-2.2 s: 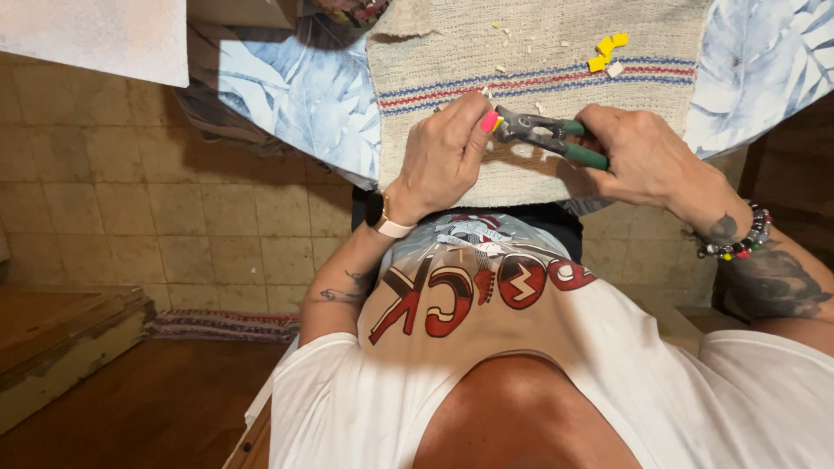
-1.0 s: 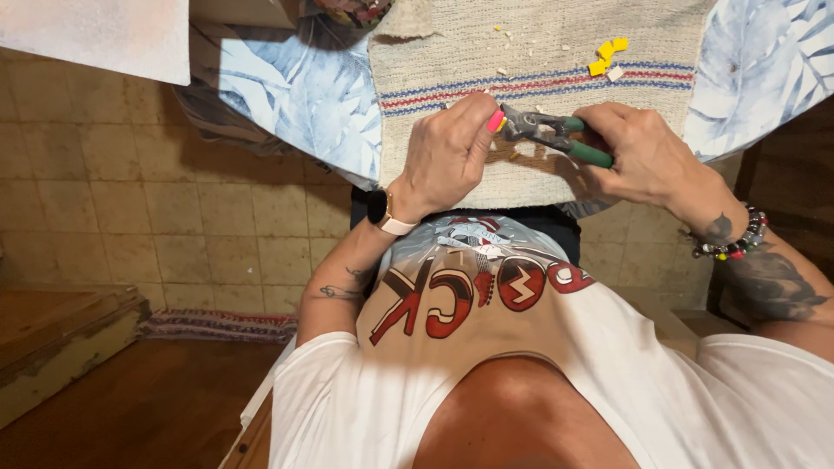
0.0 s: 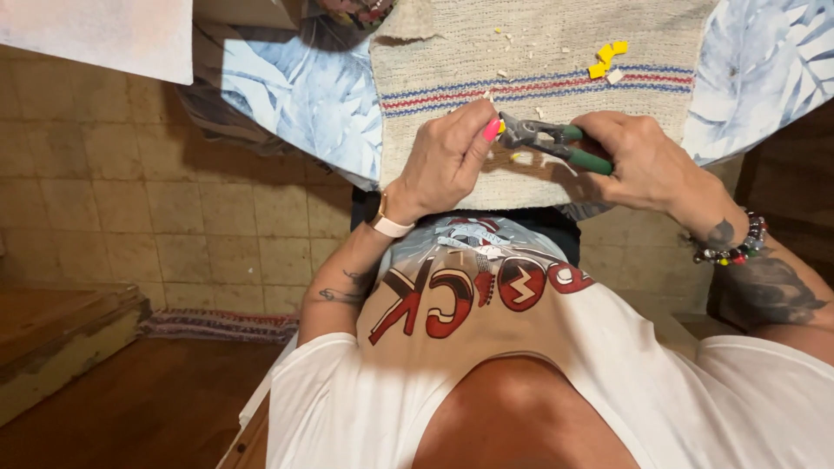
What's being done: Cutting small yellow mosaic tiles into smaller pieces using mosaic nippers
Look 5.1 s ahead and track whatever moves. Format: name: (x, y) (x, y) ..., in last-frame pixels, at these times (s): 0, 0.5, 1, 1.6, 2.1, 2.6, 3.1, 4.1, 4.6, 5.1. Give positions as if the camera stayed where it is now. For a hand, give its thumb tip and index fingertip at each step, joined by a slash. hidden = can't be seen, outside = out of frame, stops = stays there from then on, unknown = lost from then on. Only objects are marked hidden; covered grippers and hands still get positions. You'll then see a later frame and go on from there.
small yellow tile piece: (502, 128) (501, 135) (499, 135) (498, 141) (496, 145) (498, 139) (503, 139) stops
left hand: (493, 128)/(488, 137) (496, 133)/(485, 146) (493, 133)/(485, 146) (495, 134)/(470, 147) (489, 140)/(470, 146) (491, 131)/(473, 140) (499, 132)/(473, 143) (505, 131)/(479, 142) (506, 134)/(479, 147) (500, 135)/(477, 150)
right hand: (564, 169)/(577, 145) (572, 169)/(587, 155) (578, 169)/(582, 155) (580, 171)/(577, 134) (583, 172)/(582, 153) (577, 167)/(575, 141) (578, 170)/(581, 145) (585, 170)/(576, 136) stops

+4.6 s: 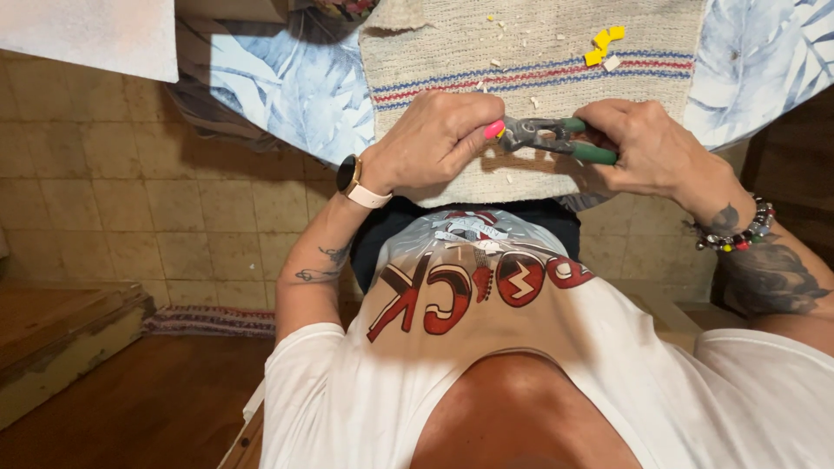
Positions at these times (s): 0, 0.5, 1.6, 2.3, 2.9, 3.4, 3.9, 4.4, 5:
green-handled mosaic nippers: (555, 137) (556, 137) (550, 140) (549, 132) (523, 62) (508, 72) (511, 81) (511, 75) (505, 79)
small yellow tile piece: (500, 133) (498, 136) (488, 145) (471, 137) (427, 83) (437, 86) (449, 112) (449, 96) (453, 99)
left hand: (499, 125)/(473, 139) (493, 126)/(471, 143) (490, 137)/(460, 141) (465, 121)/(442, 132) (420, 70)/(413, 82) (425, 88)/(428, 97) (446, 101)/(431, 118) (439, 96)/(439, 101) (444, 93)/(437, 102)
right hand: (583, 161)/(587, 140) (584, 156)/(586, 142) (577, 162)/(572, 128) (565, 152)/(549, 117) (560, 81)/(530, 62) (541, 87)/(509, 55) (554, 86)/(514, 51) (557, 76)/(527, 59) (556, 84)/(518, 53)

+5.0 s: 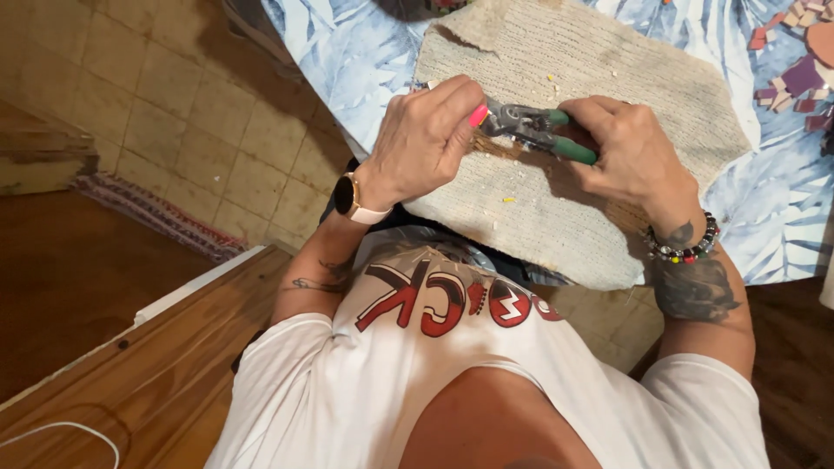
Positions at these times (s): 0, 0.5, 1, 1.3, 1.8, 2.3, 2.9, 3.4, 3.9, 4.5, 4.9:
small yellow tile piece: (483, 121) (488, 113) (493, 113) (493, 116) (499, 113) (494, 119) (494, 120) (499, 114) (495, 117) (496, 121) (496, 124)
left hand: (479, 110)/(468, 115) (483, 104)/(476, 111) (489, 104)/(480, 112) (491, 103)/(482, 112) (494, 108)/(483, 116) (490, 110)/(482, 117) stops
right hand: (577, 157)/(560, 112) (578, 158)/(567, 127) (578, 154)/(572, 122) (578, 152)/(573, 113) (581, 153)/(577, 128) (577, 153)/(578, 132) (574, 144)/(581, 139) (576, 154)/(571, 114) (575, 154)/(569, 107) (576, 150)/(577, 127) (577, 150)/(583, 139)

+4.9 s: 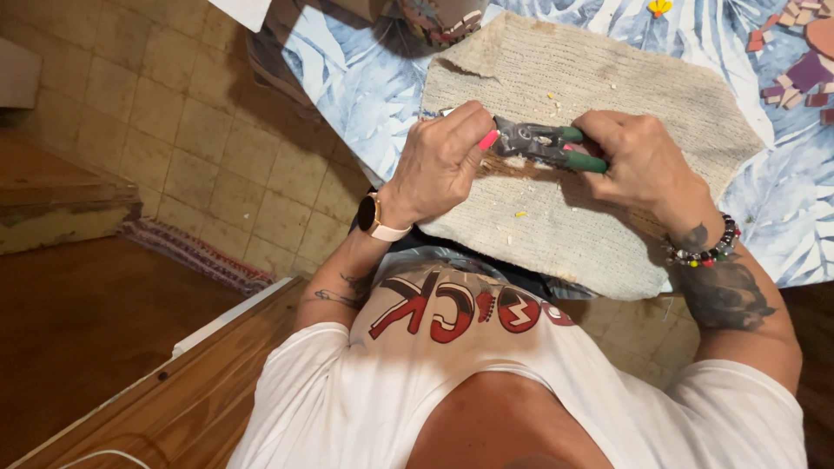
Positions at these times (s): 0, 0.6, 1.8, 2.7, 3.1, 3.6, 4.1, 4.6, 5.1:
green-handled mosaic nippers: (551, 145) (545, 143) (546, 145) (563, 168) (543, 199) (548, 225) stops
small yellow tile piece: (496, 139) (496, 136) (499, 135) (493, 136) (482, 167) (554, 145) (598, 66) outside (619, 31)
left hand: (491, 133)/(482, 140) (491, 129)/(485, 134) (495, 129)/(489, 134) (483, 135)/(483, 147) (469, 162)/(478, 179) (538, 138)/(544, 159) (567, 113)/(587, 107) (560, 130)/(569, 123) (557, 129)/(562, 112)
right hand: (584, 160)/(588, 149) (584, 162)/(579, 137) (589, 167)/(584, 143) (582, 208)/(605, 145) (524, 240)/(563, 181) (550, 164)/(553, 154) (592, 129)/(603, 128) outside outside

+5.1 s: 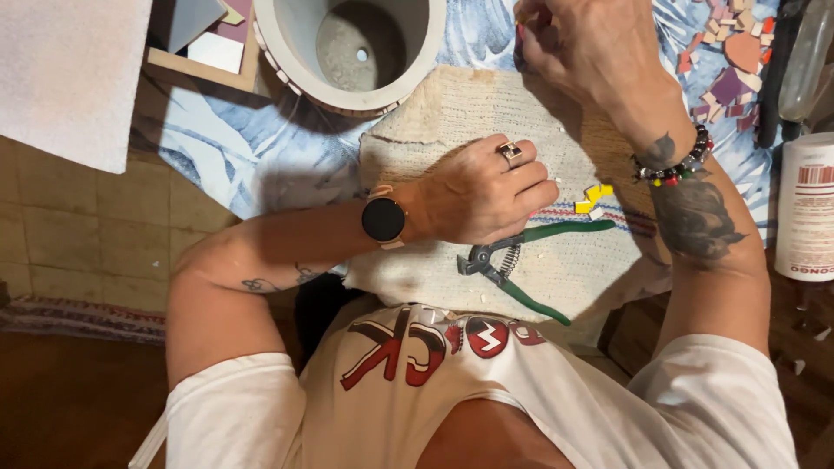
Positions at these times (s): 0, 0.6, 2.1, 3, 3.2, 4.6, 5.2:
green-handled mosaic nippers: (521, 261) (521, 261) (587, 251) (548, 234) (546, 234) (549, 243) (549, 245)
small yellow tile piece: (594, 113) (586, 211) (526, 329) (521, 319) (520, 319) (516, 330) (510, 326)
left hand: (536, 206)/(540, 191) (593, 243)/(581, 224) (524, 336)/(497, 333) (521, 322)/(501, 312) (522, 324)/(499, 314) (521, 330)/(501, 322) (513, 321)/(495, 315)
right hand: (529, 25)/(532, 14) (590, 207)/(609, 200) (591, 327)/(604, 286) (590, 289)/(580, 248) (586, 287)/(580, 250) (592, 290)/(583, 269) (590, 291)/(578, 258)

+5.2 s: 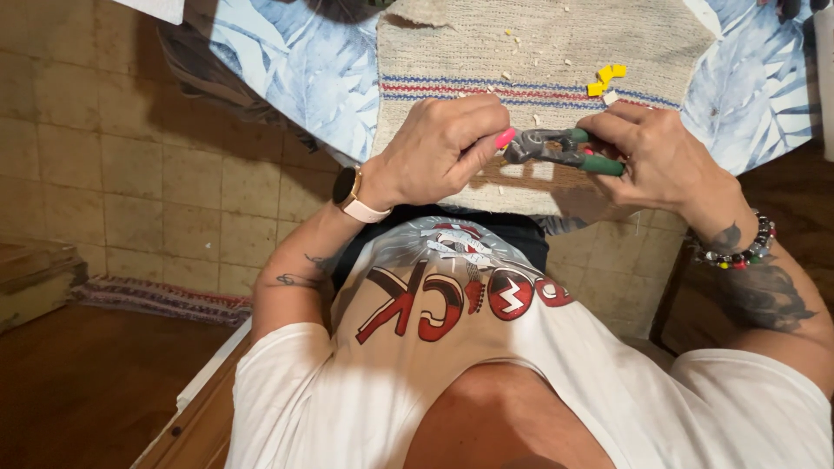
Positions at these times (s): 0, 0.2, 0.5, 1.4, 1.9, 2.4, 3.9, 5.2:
green-handled mosaic nippers: (562, 149) (563, 149) (557, 143) (535, 174) stops
small yellow tile piece: (504, 147) (504, 148) (507, 132) (548, 124) outside outside hidden (504, 146)
left hand: (504, 133)/(489, 141) (504, 132)/(487, 142) (505, 124)/(497, 134) (542, 111)/(544, 133) outside outside (566, 154)/(574, 159) (514, 135)/(492, 159)
right hand: (599, 163)/(584, 132) (605, 161)/(589, 142) (572, 169)/(579, 122) (541, 136)/(550, 123) outside outside (564, 151)/(579, 148) (510, 191)/(545, 191)

